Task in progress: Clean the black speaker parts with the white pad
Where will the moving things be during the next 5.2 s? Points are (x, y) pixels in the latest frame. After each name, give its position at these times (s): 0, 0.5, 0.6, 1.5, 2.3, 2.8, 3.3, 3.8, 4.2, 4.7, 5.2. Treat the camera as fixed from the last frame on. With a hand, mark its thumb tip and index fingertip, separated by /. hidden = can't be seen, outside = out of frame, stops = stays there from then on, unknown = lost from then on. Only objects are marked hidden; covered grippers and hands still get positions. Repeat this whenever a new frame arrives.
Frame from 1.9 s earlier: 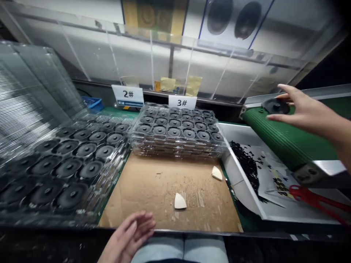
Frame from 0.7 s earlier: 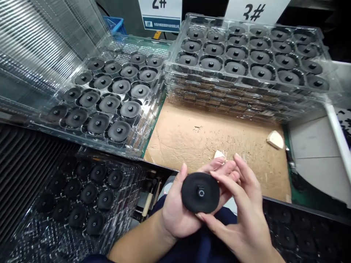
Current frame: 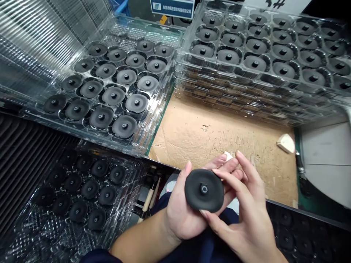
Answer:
black oval speaker part: (204, 190) (207, 190) (208, 190) (211, 194) (212, 171) (250, 197) (270, 209) (264, 210) (260, 210) (230, 187) (227, 185)
white triangular pad: (228, 156) (228, 156) (228, 156) (228, 156) (234, 176) (254, 170) (303, 228) (298, 251) (233, 177) (244, 171) (247, 181)
left hand: (191, 161)/(225, 157) (193, 163)/(225, 159) (194, 163)/(226, 159) (195, 184)/(217, 177) (214, 175)/(207, 159) (264, 205)/(244, 175) (292, 234)/(258, 182) unknown
right hand: (205, 204)/(216, 175) (207, 205)/(217, 174) (208, 204)/(218, 174) (229, 191)/(220, 165) (233, 175)/(225, 169) (269, 195)/(253, 184) (299, 230)/(288, 222) (332, 258)/(286, 241) (238, 173)/(231, 163) (242, 173)/(235, 162) (248, 216)/(223, 199)

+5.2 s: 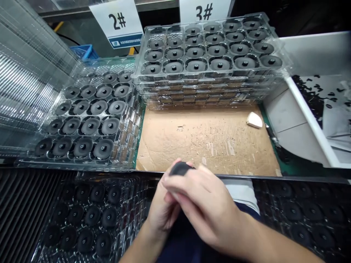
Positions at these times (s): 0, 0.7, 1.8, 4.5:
black oval speaker part: (182, 172) (201, 190) (212, 194) hidden
white triangular pad: (217, 165) (225, 179) (224, 173) (186, 214)
left hand: (179, 188)/(182, 163) (184, 196)/(199, 168) (217, 208)/(213, 171) (202, 191)/(202, 185)
right hand: (186, 190)/(170, 183) (227, 173)/(218, 167) (221, 181)/(209, 161) (200, 224)/(173, 220)

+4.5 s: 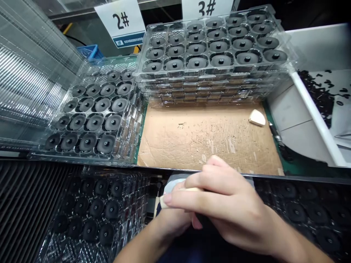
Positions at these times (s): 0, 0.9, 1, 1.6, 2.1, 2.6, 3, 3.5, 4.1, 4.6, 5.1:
black oval speaker part: hidden (188, 174) (193, 181) (196, 203) (199, 228) outside hidden (186, 207) (184, 146) (191, 147) (198, 144)
white triangular pad: (169, 199) (191, 196) (191, 178) (216, 183) (234, 186) outside outside (224, 192) (215, 163) (193, 153) (190, 147)
left hand: (195, 184)/(196, 178) (196, 182)/(190, 157) (196, 184)/(196, 159) unknown
right hand: (186, 211)/(162, 207) (193, 192)/(177, 190) (195, 181)/(181, 175) (200, 180)/(182, 188) (240, 182)/(227, 172) outside outside/(236, 253) (226, 190)/(216, 178) (215, 157)/(209, 156) (193, 147)/(182, 144) (205, 153)/(191, 150)

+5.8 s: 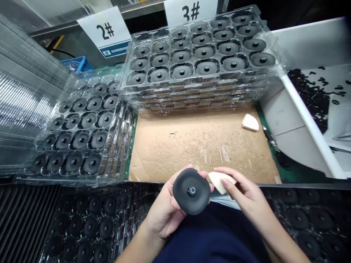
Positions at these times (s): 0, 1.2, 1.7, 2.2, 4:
black oval speaker part: (191, 191) (199, 187) (206, 195) (203, 216) (212, 216)
white triangular pad: (220, 181) (195, 203) (218, 187) (181, 195) (202, 184)
left hand: (194, 206)/(192, 170) (211, 202)/(198, 167) (214, 215)/(202, 171) (208, 215)/(207, 185) (202, 229)/(213, 188)
right hand: (225, 179)/(217, 172) (209, 212)/(187, 201) (231, 194)/(211, 183) (208, 204)/(183, 198) (224, 198)/(204, 191)

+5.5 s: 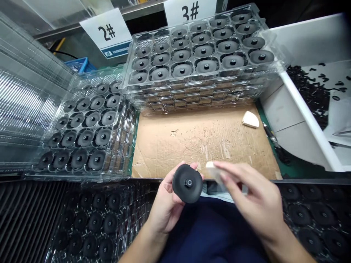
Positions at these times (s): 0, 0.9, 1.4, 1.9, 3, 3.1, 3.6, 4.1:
black oval speaker part: (188, 183) (191, 170) (198, 189) (199, 210) (202, 186) (202, 185) (201, 204) (208, 203)
white triangular pad: (214, 172) (184, 186) (212, 185) (176, 187) (211, 151) stops
left hand: (183, 199)/(184, 165) (195, 185)/(190, 160) (194, 210)/(195, 167) (205, 206)/(207, 186) (206, 207)/(181, 160) (207, 209)/(181, 159) (210, 232)/(196, 164) (215, 235)/(202, 170)
right hand: (217, 175)/(209, 165) (197, 194)/(181, 185) (222, 191)/(204, 182) (199, 198)/(178, 194) (220, 175)/(214, 170) (220, 182)/(216, 175) (210, 215)/(205, 209) (226, 215)/(222, 211)

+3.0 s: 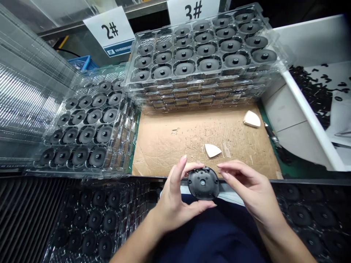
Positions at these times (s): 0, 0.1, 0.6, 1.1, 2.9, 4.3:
black oval speaker part: (203, 183) (204, 183) (202, 201) (209, 200) outside hidden
left hand: (207, 204)/(183, 156) (208, 206)/(183, 155) (211, 228)/(197, 162) (216, 232)/(203, 166) (288, 250)/(269, 223) (169, 167)/(185, 143)
right hand: (222, 173)/(215, 168) (222, 179)/(218, 173) (211, 211)/(207, 205) (227, 211)/(223, 208) outside unknown

